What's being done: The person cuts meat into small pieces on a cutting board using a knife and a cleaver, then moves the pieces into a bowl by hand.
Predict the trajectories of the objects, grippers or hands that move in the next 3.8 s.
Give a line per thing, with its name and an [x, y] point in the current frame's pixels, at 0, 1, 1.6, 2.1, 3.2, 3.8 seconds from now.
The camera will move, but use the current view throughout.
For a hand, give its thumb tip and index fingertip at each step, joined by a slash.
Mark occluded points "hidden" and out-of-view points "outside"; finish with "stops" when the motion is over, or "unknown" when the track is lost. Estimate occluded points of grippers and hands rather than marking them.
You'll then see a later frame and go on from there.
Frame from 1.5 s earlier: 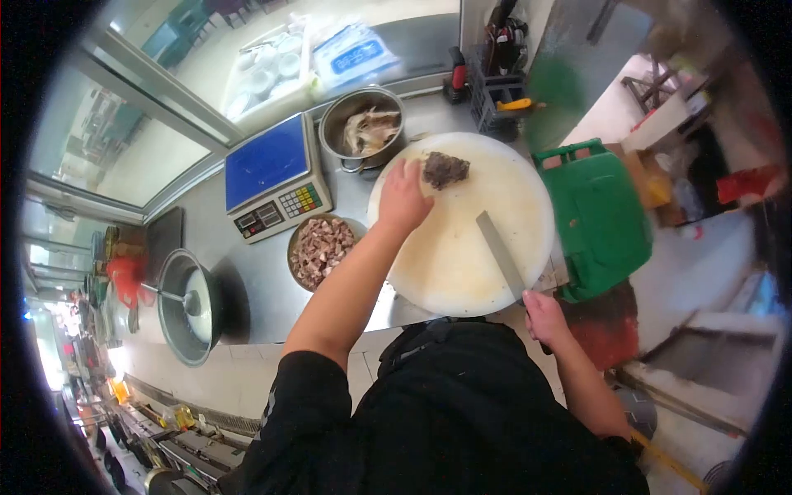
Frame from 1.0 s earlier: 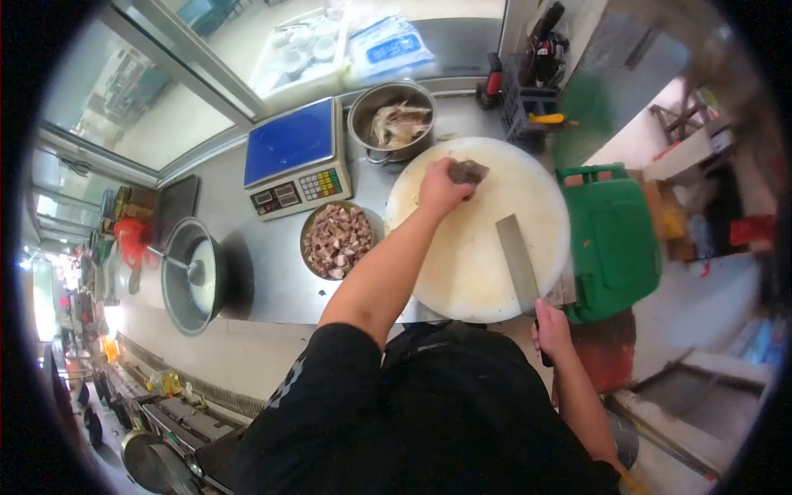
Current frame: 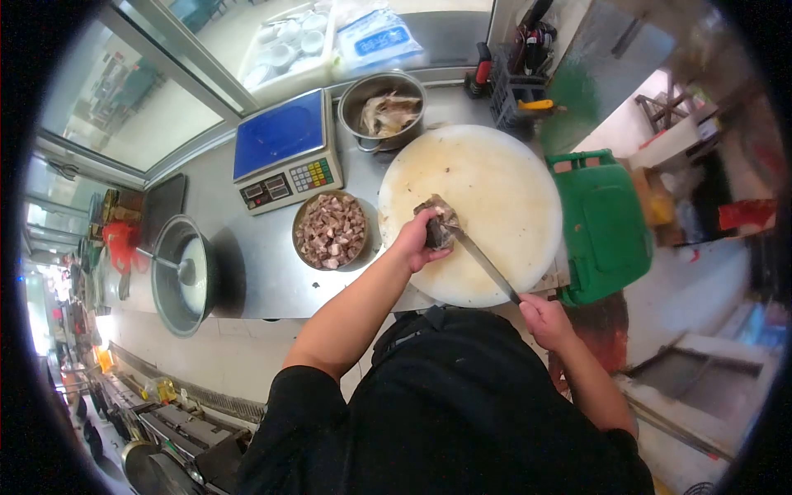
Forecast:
steel cleaver with black handle: [484, 262] [479, 251] [460, 241] [443, 213] [479, 241] [524, 252]
large dark chunk of meat: [438, 223] [452, 241] [447, 239] [446, 235] [423, 213] [447, 162]
left hand: [435, 210]/[445, 215] [456, 235]/[443, 261] [448, 247]/[435, 225] [447, 246]/[437, 227] [437, 234]/[403, 187] [459, 207]/[455, 181]
right hand: [522, 305]/[517, 296] [505, 282]/[502, 293] [479, 272]/[483, 293] [459, 238]/[464, 263] [496, 273]/[501, 288] [547, 294]/[543, 306]

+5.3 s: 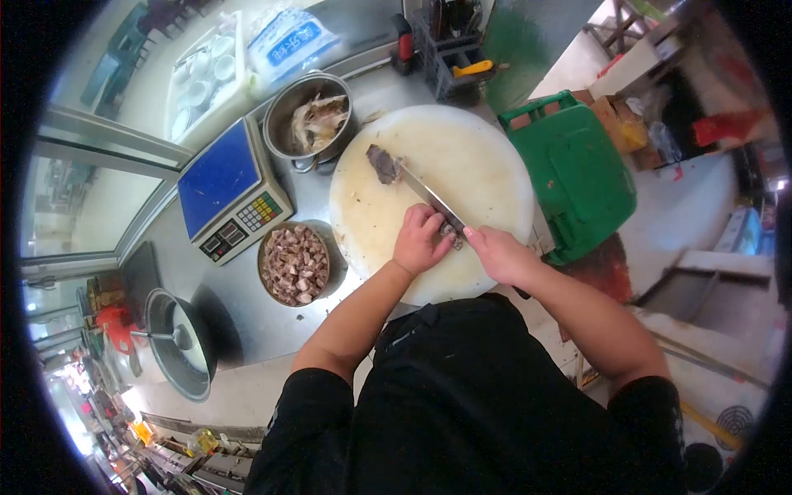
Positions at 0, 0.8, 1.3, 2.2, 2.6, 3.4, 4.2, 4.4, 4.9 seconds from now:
steel cleaver with black handle: [436, 203] [468, 243] [475, 238] [461, 261] [429, 267] [441, 247] [426, 272] [425, 271] [404, 259]
pale fatty piece of meat: [448, 231] [441, 236] [436, 235] [403, 241] [405, 239] [426, 209] stops
left hand: [450, 238]/[443, 217] [440, 250]/[430, 233] [440, 240]/[414, 213] [400, 267]/[401, 257] [397, 281]/[399, 264] [410, 282]/[408, 268] [418, 276]/[427, 260] stops
right hand: [467, 230]/[479, 250] [497, 272]/[507, 283] [505, 274]/[512, 283] [501, 287]/[507, 294] [467, 291]/[485, 294] [473, 270]/[487, 280] [466, 291]/[486, 293] [465, 290]/[485, 292] [440, 278]/[459, 280]

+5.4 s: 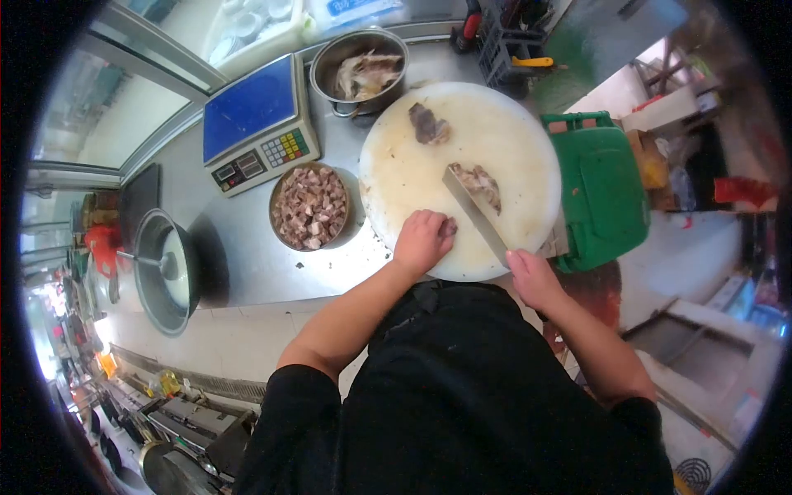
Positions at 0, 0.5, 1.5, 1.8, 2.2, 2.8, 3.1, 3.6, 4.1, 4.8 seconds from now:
steel cleaver with black handle: [479, 222] [469, 242] [443, 225] [449, 237] [441, 233] [545, 332] [606, 361] [592, 355] [507, 279] [459, 256]
left hand: [446, 238]/[445, 221] [450, 242]/[449, 229] [446, 243]/[446, 233] [445, 244]/[445, 232] [435, 247]/[439, 227] [430, 228]/[429, 219] [436, 231]/[421, 214] [413, 250]/[402, 229] [427, 247]/[418, 227] [439, 246]/[444, 233]
right hand: [507, 253]/[511, 265] [503, 272]/[512, 280] [479, 253]/[489, 262] [483, 266]/[494, 273] [460, 267]/[472, 266] [545, 363]/[536, 349] [597, 388]/[580, 380] [588, 384]/[572, 380] [525, 319]/[520, 322] [495, 288]/[502, 288]

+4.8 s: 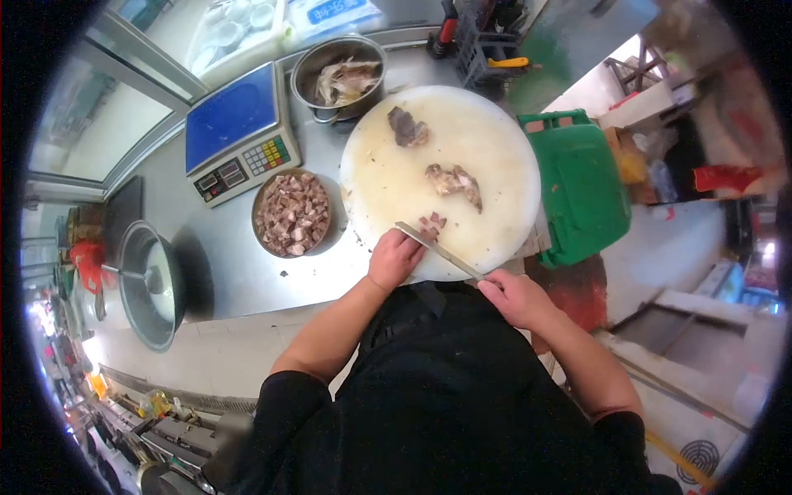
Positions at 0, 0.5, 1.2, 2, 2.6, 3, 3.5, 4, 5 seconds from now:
steel cleaver with black handle: [443, 254] [439, 245] [421, 225] [431, 232] [366, 211] [466, 207] [508, 208] [461, 227] [440, 217]
pale fatty piece of meat: [442, 179] [442, 179] [442, 179] [442, 179] [442, 179] [443, 186] [444, 195] [440, 215] [439, 214]
left hand: [422, 246]/[427, 233] [419, 246]/[426, 234] [418, 256]/[419, 245] [401, 198]/[388, 182] [239, 206]/[252, 194] [276, 199]/[257, 183] [433, 211]/[442, 183] [435, 231]/[438, 217] [432, 230]/[435, 218]
right hand: [481, 283]/[488, 283] [481, 270]/[493, 275] [464, 255]/[469, 259] [460, 230]/[462, 262] [412, 213]/[417, 244] [504, 242]/[504, 263] [540, 246]/[537, 267] [501, 257]/[506, 265] [478, 244]/[488, 258]

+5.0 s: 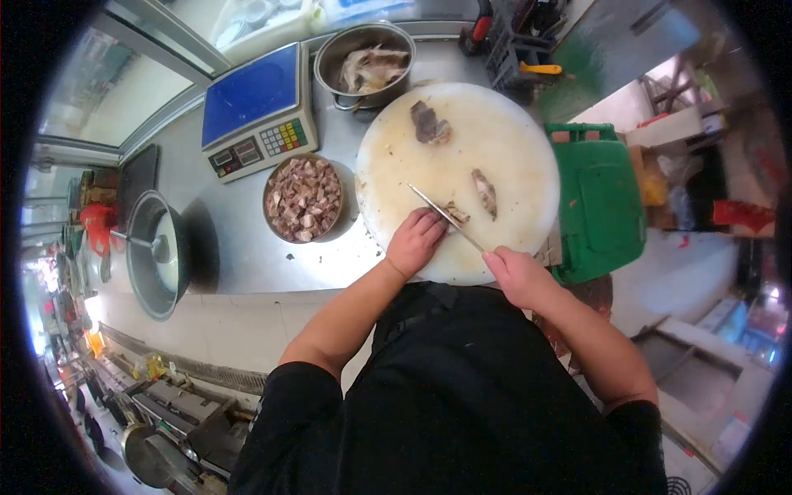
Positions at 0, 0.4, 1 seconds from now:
steel cleaver with black handle: [452, 222] [428, 206] [457, 206]
right hand: [486, 254]/[496, 269] [463, 240]/[476, 251] [491, 247]/[490, 250]

